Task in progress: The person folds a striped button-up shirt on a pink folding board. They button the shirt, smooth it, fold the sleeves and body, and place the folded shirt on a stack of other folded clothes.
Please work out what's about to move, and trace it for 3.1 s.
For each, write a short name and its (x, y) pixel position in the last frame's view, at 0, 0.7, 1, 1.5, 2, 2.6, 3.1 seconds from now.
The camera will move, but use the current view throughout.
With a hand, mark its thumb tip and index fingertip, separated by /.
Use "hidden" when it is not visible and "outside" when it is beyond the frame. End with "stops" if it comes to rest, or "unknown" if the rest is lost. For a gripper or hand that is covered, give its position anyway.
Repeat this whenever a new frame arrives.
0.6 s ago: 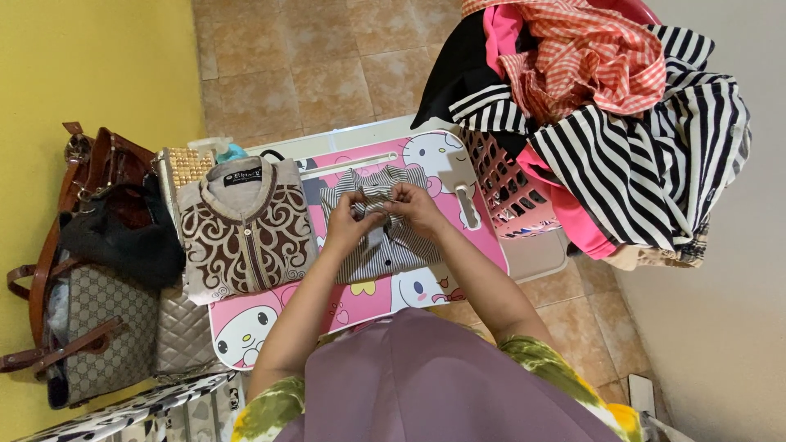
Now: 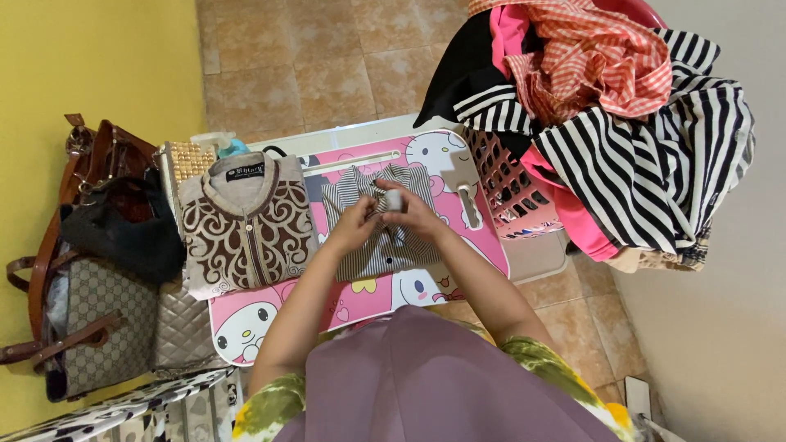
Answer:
thin-striped button-up shirt: (381, 226) (383, 229) (382, 229) (383, 227) (383, 227) (362, 225) (254, 200)
left hand: (381, 222)/(380, 212) (369, 212)/(361, 198) (369, 211)/(370, 198) (366, 212)/(372, 199) (345, 220)/(342, 210) (326, 228)/(328, 222) (207, 204)/(203, 197)
right hand: (379, 219)/(378, 182) (378, 225)/(379, 205) (382, 217)/(388, 205) (388, 213)/(390, 204) (406, 207)/(414, 200) (398, 212)/(394, 186) (292, 201)/(290, 186)

